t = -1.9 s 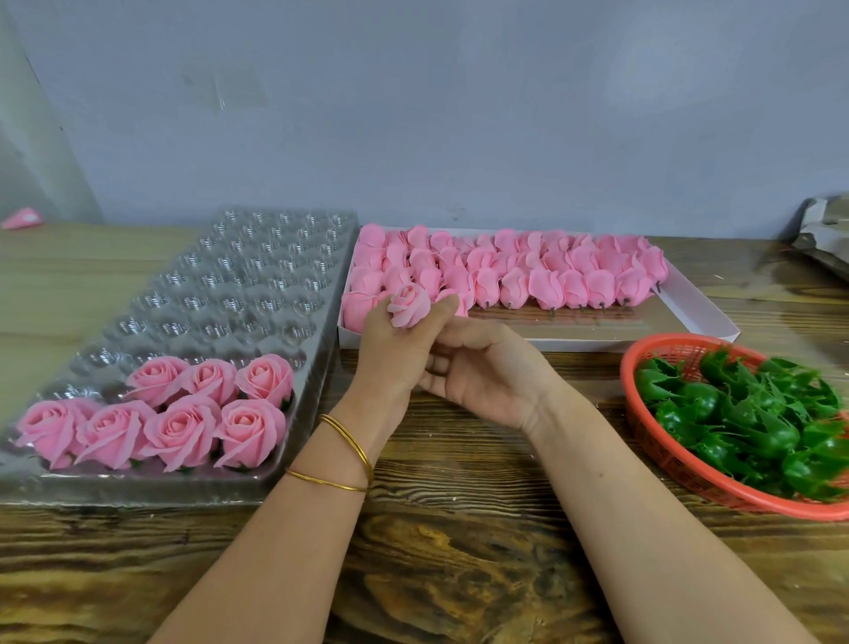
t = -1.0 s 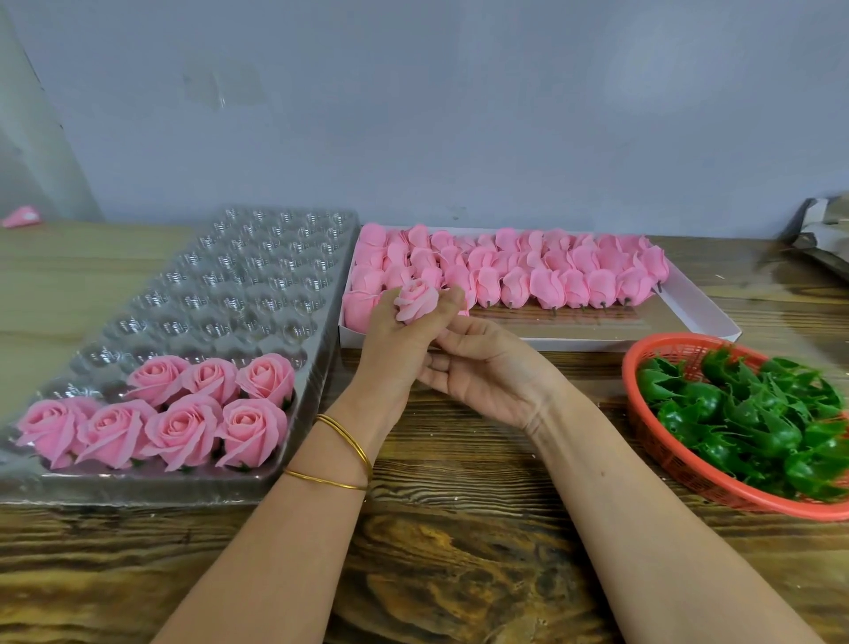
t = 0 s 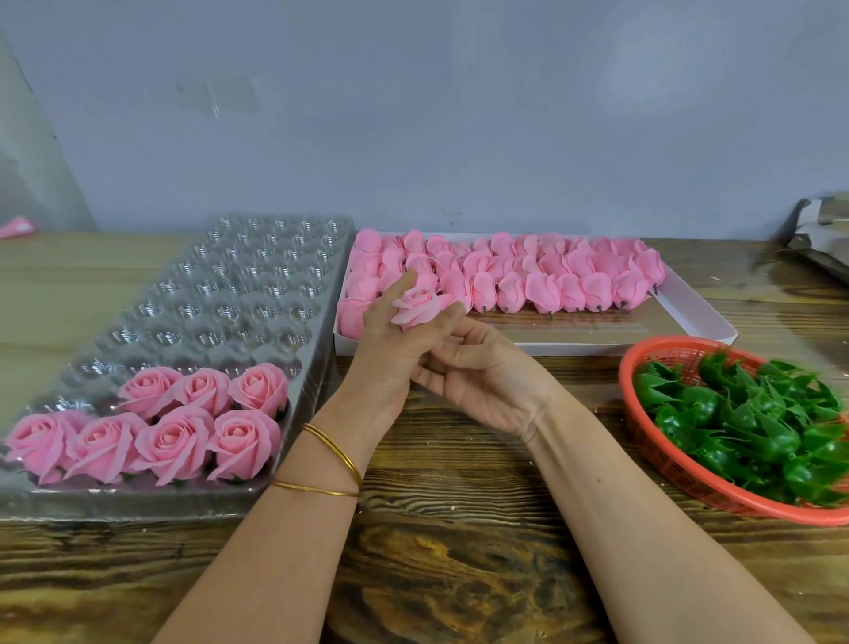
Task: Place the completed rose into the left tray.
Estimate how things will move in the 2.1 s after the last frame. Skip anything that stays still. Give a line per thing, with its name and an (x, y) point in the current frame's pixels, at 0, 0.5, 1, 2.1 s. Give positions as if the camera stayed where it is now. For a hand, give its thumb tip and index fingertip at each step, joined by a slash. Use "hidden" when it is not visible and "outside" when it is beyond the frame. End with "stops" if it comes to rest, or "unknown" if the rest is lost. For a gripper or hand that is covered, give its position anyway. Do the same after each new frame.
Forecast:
open pink soap rose: (421, 307) (418, 301) (411, 324) (409, 329)
left hand: (460, 312)/(426, 271) (465, 310)/(417, 261) (447, 313)/(444, 279) (427, 321)/(423, 327)
right hand: (424, 342)/(401, 312) (423, 335)/(408, 309) (423, 353)/(406, 317) (424, 359)/(433, 313)

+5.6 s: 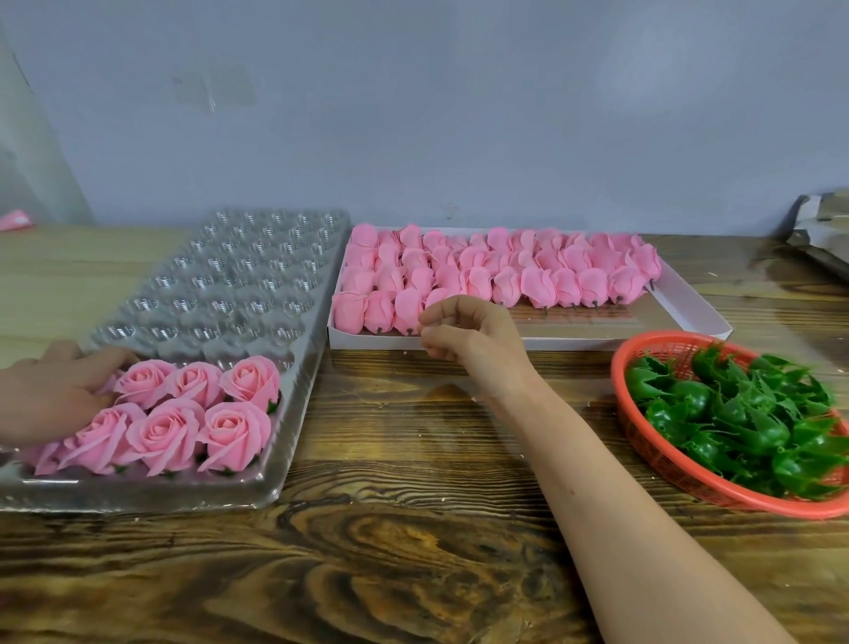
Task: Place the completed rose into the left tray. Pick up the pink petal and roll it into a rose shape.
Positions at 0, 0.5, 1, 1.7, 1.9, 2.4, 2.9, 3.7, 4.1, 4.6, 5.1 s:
pink soap rosebud: (439, 303) (439, 303) (439, 303) (439, 303) (439, 303) (439, 303) (432, 310) (442, 302) (444, 287) (419, 292) (414, 308)
right hand: (422, 336)/(418, 326) (422, 337)/(418, 326) (425, 333)/(424, 323) (471, 307)/(468, 301) (479, 301)/(479, 292) (448, 305)/(471, 320) (441, 313)/(459, 313) (448, 312)/(470, 319) (449, 299)/(476, 323) (434, 310)/(435, 321) (429, 336)/(425, 335)

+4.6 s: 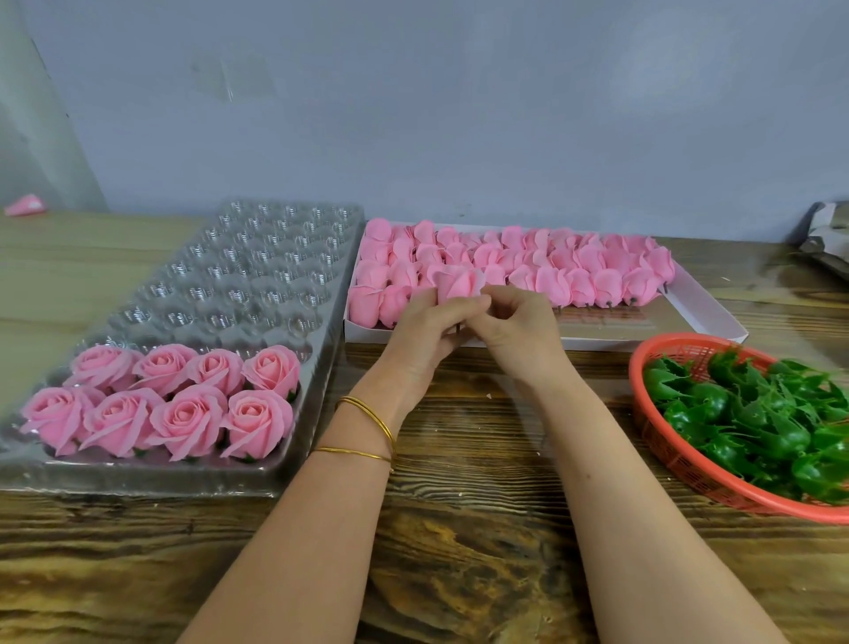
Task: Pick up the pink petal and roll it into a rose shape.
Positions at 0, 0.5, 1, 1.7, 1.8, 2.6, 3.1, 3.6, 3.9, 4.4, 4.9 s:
pink soap rosebud: (458, 284) (451, 299) (444, 297) (452, 315) (450, 310) (438, 299) (430, 302) stops
left hand: (485, 302)/(497, 302) (487, 313)/(486, 314) (472, 292)/(475, 298) (480, 317)/(483, 310) (481, 307)/(477, 312) (475, 293)/(475, 296) (480, 292)/(481, 298) (478, 294)/(475, 300) (474, 296)/(473, 302) (478, 290)/(479, 300) (473, 289)/(458, 303)
right hand: (453, 306)/(454, 316) (447, 332)/(445, 330) (468, 314)/(453, 307) (448, 304)/(459, 294) (457, 295)/(456, 300) (431, 339)/(452, 288) (432, 349)/(434, 296) (431, 347)/(443, 294) (433, 345)/(433, 299) (432, 347)/(442, 293) (457, 324)/(450, 293)

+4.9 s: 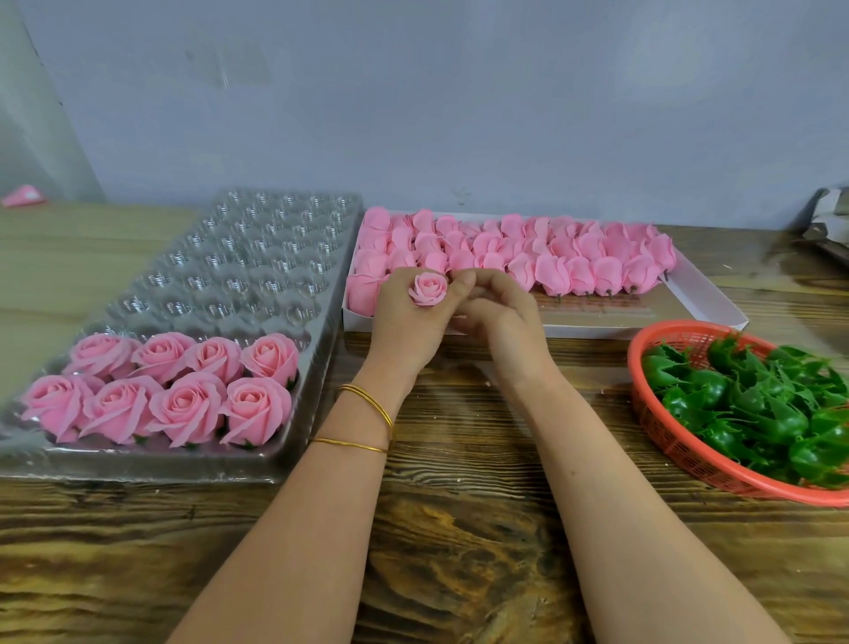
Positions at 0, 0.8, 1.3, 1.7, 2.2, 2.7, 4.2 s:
pink soap rosebud: (428, 288) (436, 308) (422, 288) (424, 289) (414, 288) stops
left hand: (472, 276)/(456, 291) (484, 292)/(485, 304) (460, 260)/(458, 299) (467, 265)/(468, 299) (455, 258)/(448, 301) (445, 253)/(451, 297) (451, 263)/(464, 288)
right hand: (456, 312)/(449, 281) (435, 303)/(446, 282) (430, 341)/(435, 296) (422, 335)/(433, 301) (422, 335)/(413, 310) (419, 339)/(424, 310) (434, 326)/(421, 295)

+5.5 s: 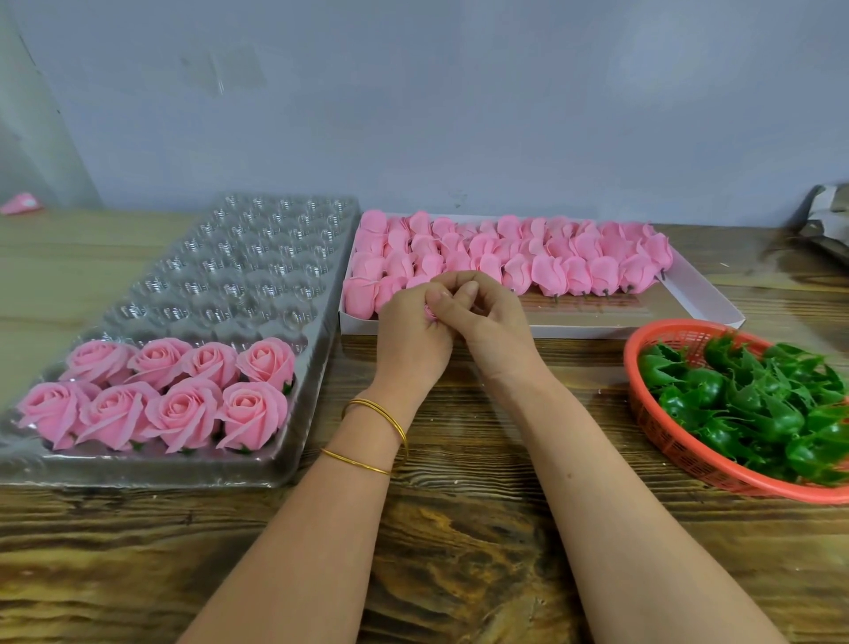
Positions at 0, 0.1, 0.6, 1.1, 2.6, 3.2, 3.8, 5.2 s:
pink soap rosebud: (430, 311) (429, 310) (414, 289) (408, 287) stops
left hand: (470, 283)/(477, 286) (468, 279)/(475, 283) (439, 259)/(447, 304) (444, 254)/(456, 290) (445, 252)/(454, 291) (450, 257)/(459, 286) (437, 244)/(455, 294) (437, 253)/(444, 287)
right hand: (428, 296)/(430, 289) (425, 297)/(428, 290) (430, 340)/(423, 306) (410, 332)/(409, 301) (416, 339)/(419, 303) (418, 322)/(413, 298) (413, 329)/(422, 300) (435, 311)/(429, 289)

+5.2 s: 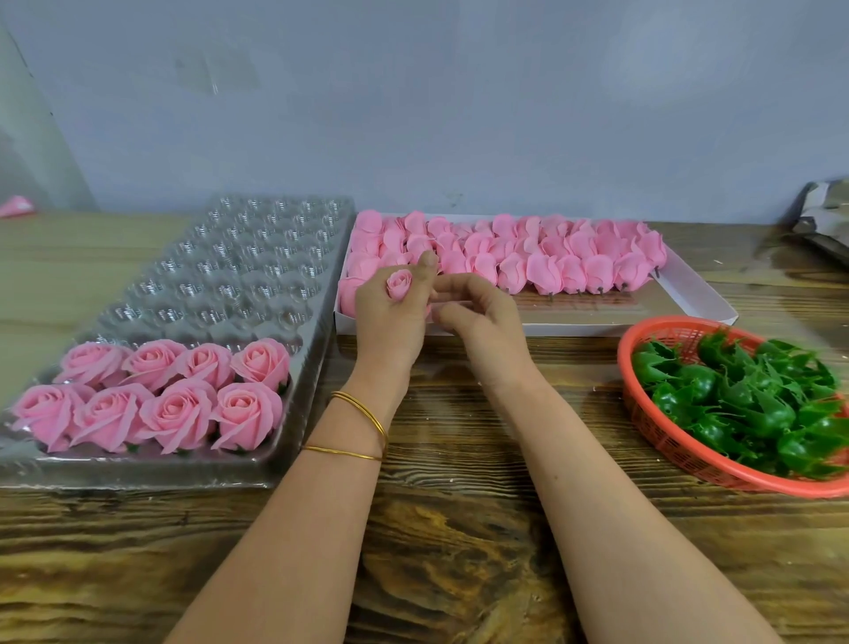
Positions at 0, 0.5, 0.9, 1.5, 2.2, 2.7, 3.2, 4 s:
pink soap rosebud: (399, 284) (426, 303) (424, 307) (423, 306) (403, 288) stops
left hand: (431, 252)/(439, 287) (469, 277)/(474, 284) (472, 278)/(473, 290) (463, 278)/(469, 288) (433, 248)/(451, 284) (447, 261)/(441, 284) (436, 253)/(444, 291) (443, 262)/(440, 298)
right hand: (430, 310)/(423, 288) (429, 287)/(427, 291) (422, 293)/(420, 283) (420, 295)/(418, 281) (411, 346)/(419, 300) (411, 330)/(404, 299) (410, 346)/(409, 304) (416, 337)/(406, 306)

